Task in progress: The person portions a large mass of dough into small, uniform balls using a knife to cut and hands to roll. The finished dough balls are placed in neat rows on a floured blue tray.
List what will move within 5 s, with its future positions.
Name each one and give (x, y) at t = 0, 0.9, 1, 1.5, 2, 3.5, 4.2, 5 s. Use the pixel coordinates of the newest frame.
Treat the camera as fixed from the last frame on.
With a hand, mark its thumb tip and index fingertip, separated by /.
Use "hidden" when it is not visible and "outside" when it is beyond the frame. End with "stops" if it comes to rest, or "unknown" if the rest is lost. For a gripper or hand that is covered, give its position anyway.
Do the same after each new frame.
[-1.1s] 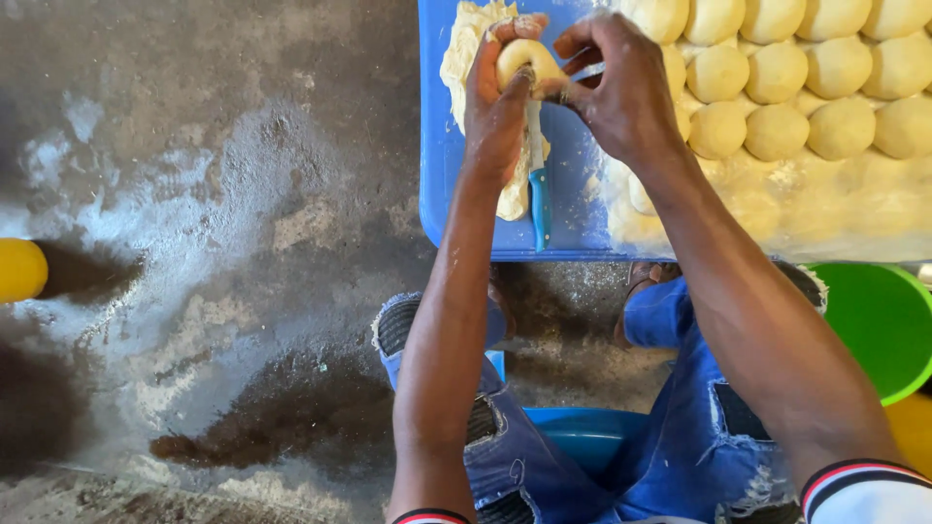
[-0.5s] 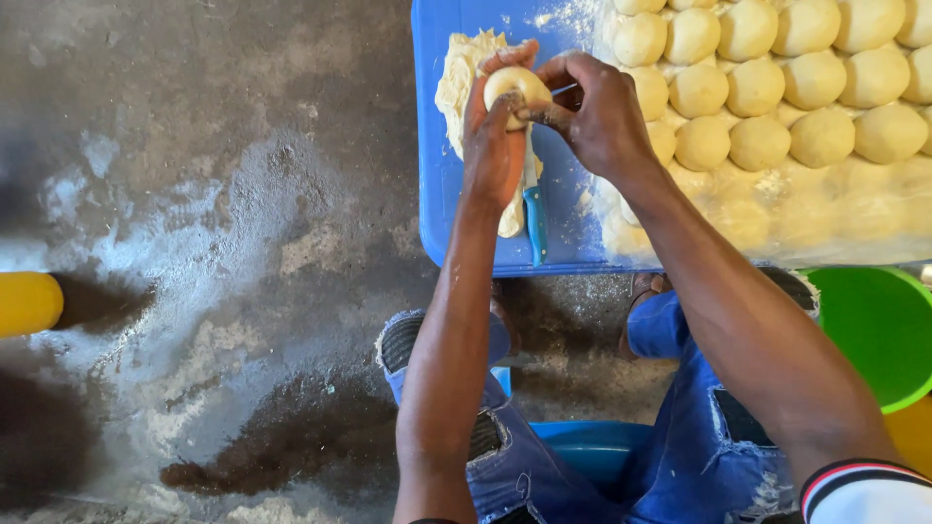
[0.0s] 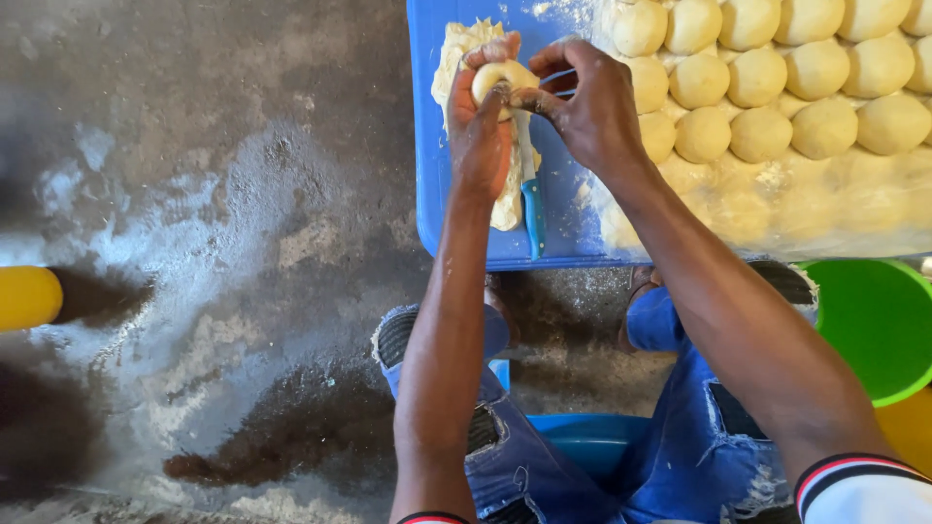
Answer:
round dough ball: (504, 84) (451, 77) (437, 70) (505, 83) (511, 83) (537, 79) (548, 82) (658, 198)
round dough ball: (638, 205) (638, 205) (638, 205) (638, 205) (638, 205) (638, 205) (638, 205) (730, 201)
left hand: (508, 84)/(500, 61) (462, 73)/(438, 51) (450, 70)/(426, 49) (506, 87)/(505, 57) (521, 87)/(509, 49) (540, 93)/(539, 53) (517, 81)/(520, 49) (675, 202)/(680, 170)
right hand: (525, 101)/(539, 77) (529, 109)/(528, 85) (511, 126)/(511, 97) (535, 93)/(550, 82) (545, 85)/(553, 77) (541, 98)/(563, 76) (556, 103)/(572, 57) (714, 206)/(758, 177)

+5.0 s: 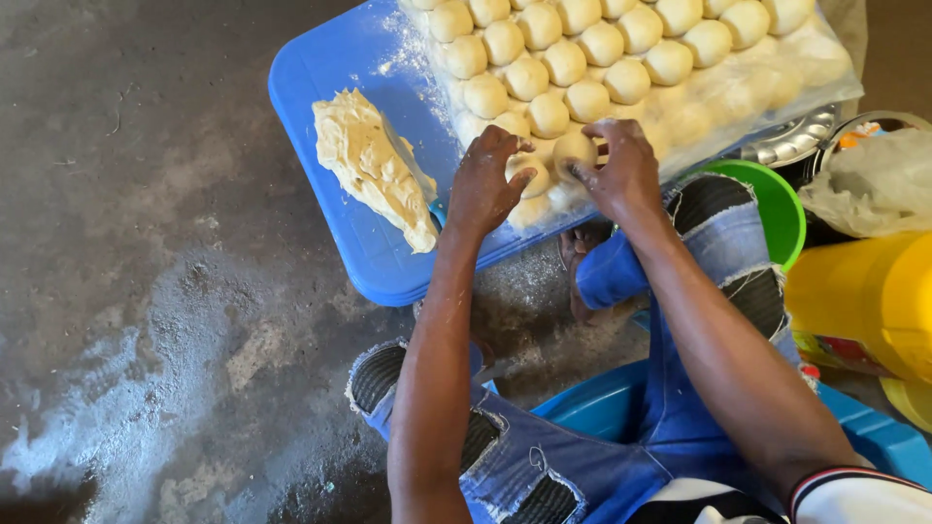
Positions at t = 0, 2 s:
round dough ball: (527, 175) (508, 178)
round dough ball: (574, 154) (548, 165)
left hand: (532, 173)/(524, 145) (379, 145)/(370, 129)

